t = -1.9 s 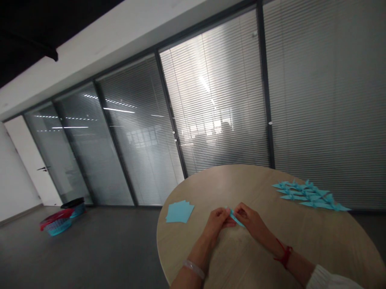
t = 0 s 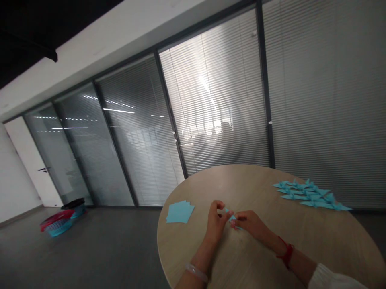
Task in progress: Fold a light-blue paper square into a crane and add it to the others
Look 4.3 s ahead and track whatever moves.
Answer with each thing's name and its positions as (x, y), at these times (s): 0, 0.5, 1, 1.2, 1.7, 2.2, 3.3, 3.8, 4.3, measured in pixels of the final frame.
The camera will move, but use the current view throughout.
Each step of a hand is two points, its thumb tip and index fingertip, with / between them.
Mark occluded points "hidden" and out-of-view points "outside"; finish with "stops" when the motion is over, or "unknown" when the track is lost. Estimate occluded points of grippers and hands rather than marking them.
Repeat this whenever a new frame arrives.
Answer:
left hand: (232, 212)/(226, 206) (234, 213)/(237, 209) (231, 208)/(235, 213) (230, 208)/(235, 214) (229, 207)/(233, 212) (228, 207)/(230, 215) (228, 209)/(227, 207) (230, 210)/(229, 206) (232, 210)/(226, 209)
right hand: (231, 220)/(235, 229) (231, 219)/(231, 224) (233, 216)/(236, 225) (233, 216)/(238, 225) (232, 217)/(235, 226) (232, 218)/(234, 226) (236, 214)/(239, 225) (235, 213)/(239, 224) (234, 211)/(234, 211)

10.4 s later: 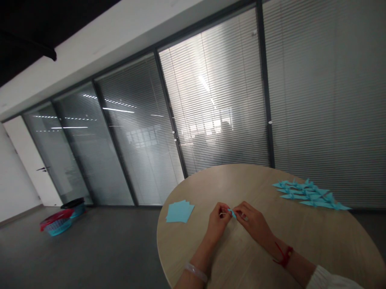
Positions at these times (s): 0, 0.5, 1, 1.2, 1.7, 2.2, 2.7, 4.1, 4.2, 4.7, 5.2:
right hand: (235, 213)/(233, 215) (235, 213)/(233, 215) (235, 212)/(233, 215) (235, 212)/(233, 215) (235, 211)/(234, 214) (234, 214)/(234, 213) (232, 216)/(233, 216) (234, 216)/(240, 214) (234, 213)/(241, 215) (234, 214)/(237, 213) (232, 216)/(236, 213)

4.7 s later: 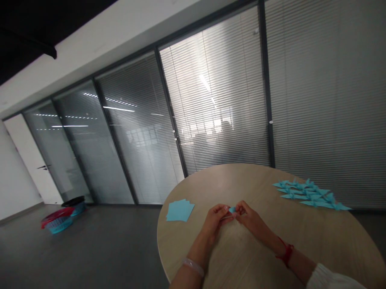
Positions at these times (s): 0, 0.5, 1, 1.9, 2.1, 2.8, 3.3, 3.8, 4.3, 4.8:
left hand: (228, 208)/(230, 210) (231, 210)/(230, 212) (230, 209)/(231, 211) (235, 218)/(233, 213) (236, 217)/(234, 213) (234, 214)/(230, 213) (235, 214)/(231, 214) (234, 214)/(229, 203) (238, 219)/(230, 199) (235, 218)/(231, 201)
right hand: (234, 213)/(237, 213) (232, 215)/(236, 212) (233, 214)/(237, 213) (236, 210)/(235, 212) (236, 209)/(237, 212) (233, 213)/(232, 211) (234, 213)/(234, 213) (236, 211)/(235, 212) (238, 206)/(236, 209) (240, 207)/(237, 208)

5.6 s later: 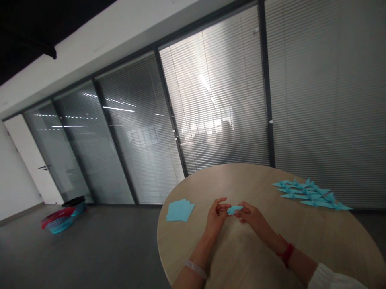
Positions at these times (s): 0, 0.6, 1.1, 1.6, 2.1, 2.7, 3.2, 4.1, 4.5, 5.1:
light-blue origami paper: (234, 210) (234, 213) (230, 213) (231, 212) (230, 213) (229, 214) (229, 214) (229, 210) (233, 204) (234, 220)
left hand: (230, 211)/(227, 201) (232, 209)/(231, 207) (225, 205)/(220, 198) (233, 211)/(228, 202) (225, 206)/(224, 203) (225, 209)/(223, 203) (225, 206)/(224, 203) (222, 205)/(221, 201) (224, 206)/(224, 200) (233, 214)/(234, 213)
right hand: (235, 211)/(237, 211) (234, 215)/(235, 219) (233, 217)/(232, 220) (233, 216)/(234, 220) (232, 216)/(232, 220) (232, 219)/(233, 223) (232, 219)/(232, 223) (234, 214)/(236, 219) (243, 201)/(242, 208) (235, 210)/(238, 216)

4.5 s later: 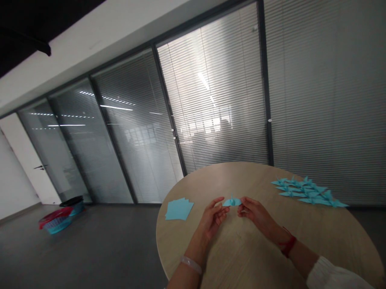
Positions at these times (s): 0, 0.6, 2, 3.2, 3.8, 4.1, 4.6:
light-blue origami paper: (232, 202) (233, 218) (232, 218) (231, 218) (231, 220) stops
left hand: (223, 205)/(223, 199) (232, 212)/(233, 212) (232, 212)/(232, 216) (233, 210)/(231, 214) stops
right hand: (241, 200)/(240, 206) (234, 208)/(237, 214) (237, 212)/(234, 211) (234, 210)/(236, 215) (234, 213)/(235, 217) (234, 215)/(236, 219) (236, 217)/(238, 222)

